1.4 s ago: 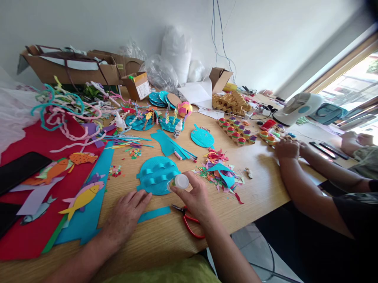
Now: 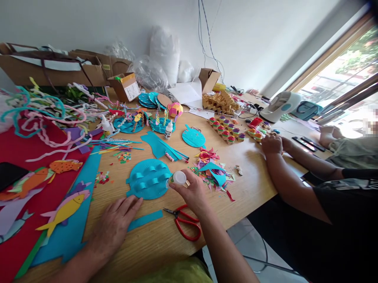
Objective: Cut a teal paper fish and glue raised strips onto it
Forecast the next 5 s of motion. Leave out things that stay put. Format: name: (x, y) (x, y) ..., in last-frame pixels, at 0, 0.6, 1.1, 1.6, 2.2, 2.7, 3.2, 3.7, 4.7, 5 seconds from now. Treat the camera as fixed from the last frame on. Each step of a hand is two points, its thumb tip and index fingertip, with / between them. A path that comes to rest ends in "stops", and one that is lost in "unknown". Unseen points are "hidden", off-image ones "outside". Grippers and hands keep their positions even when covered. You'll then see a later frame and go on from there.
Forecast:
small white glue bottle: (178, 179) (176, 180) (176, 180) (179, 178) (178, 179) (178, 178) (177, 181) (167, 184) stops
right hand: (168, 182)/(175, 183) (167, 180)/(175, 184) (167, 181)/(174, 184) (168, 181)/(175, 182) (169, 181)/(176, 183) (168, 181)/(175, 182) (166, 185)/(174, 186) (157, 189)/(165, 189) stops

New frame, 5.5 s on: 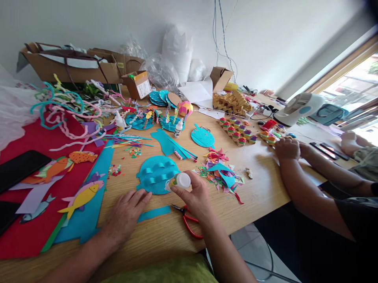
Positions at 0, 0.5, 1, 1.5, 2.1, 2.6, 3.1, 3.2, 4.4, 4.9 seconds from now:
small white glue bottle: (181, 181) (166, 184) (178, 176) (189, 168) (197, 165) (203, 143) (195, 144) stops
narrow teal paper strip: (154, 213) (154, 213) (154, 213) (154, 213) (154, 213) (154, 213) (154, 213) (154, 213) (129, 233) (152, 219)
left hand: (136, 202)/(151, 194) (138, 202)/(151, 194) (135, 202)/(151, 194) (159, 217)/(173, 208) (201, 167)/(199, 160) (208, 203)/(210, 201) (130, 215)/(140, 209) (126, 214)/(136, 207) unknown
right hand: (169, 185)/(177, 185) (156, 188)/(163, 188) (174, 179)/(178, 175) (196, 164)/(194, 165) (197, 174)/(196, 169) (203, 151)/(205, 144) unknown

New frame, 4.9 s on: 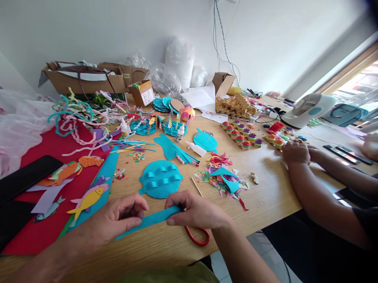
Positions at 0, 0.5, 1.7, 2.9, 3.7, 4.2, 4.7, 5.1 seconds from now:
narrow teal paper strip: (151, 220) (169, 193) (224, 202) (167, 202) (165, 193) stops
left hand: (142, 221)/(145, 216) (149, 199)/(150, 193) (186, 246)/(200, 262) (155, 203)/(151, 201) (136, 208)/(154, 203) (137, 207)/(155, 201) (144, 204)/(157, 200) (146, 204)/(157, 199)
right hand: (165, 225)/(167, 219) (186, 204)/(180, 188) (214, 210)/(204, 217) (178, 208)/(175, 207) (178, 191)/(177, 190) (175, 190)/(174, 189) stops

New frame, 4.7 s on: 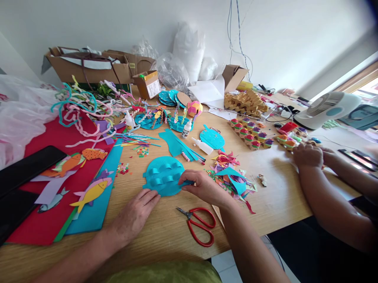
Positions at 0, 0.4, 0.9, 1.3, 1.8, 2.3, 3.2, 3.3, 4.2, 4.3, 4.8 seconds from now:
left hand: (148, 201)/(161, 197) (150, 201)/(161, 196) (149, 202)/(162, 197) (155, 199)/(164, 199) (168, 193)/(177, 185) (166, 191)/(176, 185) (166, 194)/(174, 189) (167, 194)/(174, 187) (164, 194)/(173, 191) (165, 194)/(173, 192) (165, 195)/(171, 193)

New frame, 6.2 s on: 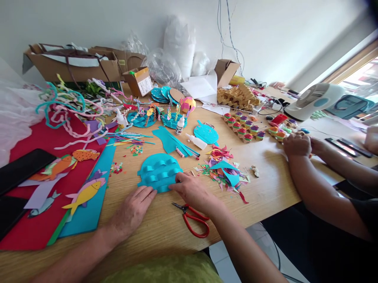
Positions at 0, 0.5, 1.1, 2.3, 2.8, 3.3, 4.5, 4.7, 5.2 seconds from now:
narrow teal paper strip: (163, 187) (163, 188) (163, 187) (177, 180) (179, 181) (178, 178) (178, 178) (172, 182) (171, 183)
left hand: (146, 198)/(157, 193) (145, 199)/(158, 193) (145, 199)/(156, 194) (171, 184)/(175, 182) (169, 183)/(176, 184) (172, 184)/(177, 184) (170, 183)/(178, 182) (159, 176)/(171, 175) (153, 196)/(158, 194)
right hand: (176, 188)/(170, 192) (175, 193)/(169, 193) (178, 189)/(172, 194) (179, 185)/(178, 182) (185, 184)/(181, 183) (184, 181)/(179, 181) stops

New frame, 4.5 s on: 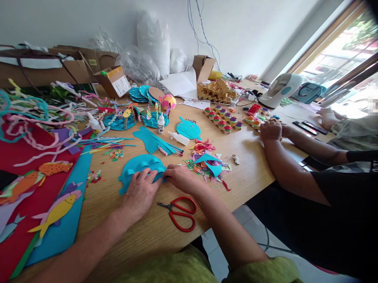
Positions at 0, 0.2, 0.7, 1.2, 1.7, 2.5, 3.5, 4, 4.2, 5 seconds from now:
narrow teal paper strip: (161, 177) (155, 183) stops
left hand: (153, 183)/(162, 181) (139, 179)/(153, 176) (135, 200)/(141, 197) (127, 207)/(140, 198) stops
right hand: (167, 178)/(163, 181) (167, 179)/(163, 181) (167, 179)/(163, 181) (160, 195)/(158, 195) (158, 197)/(155, 195) (157, 200)/(153, 198) (163, 186)/(161, 185) (159, 191)/(159, 189) (160, 190)/(159, 189) (162, 188)/(159, 185)

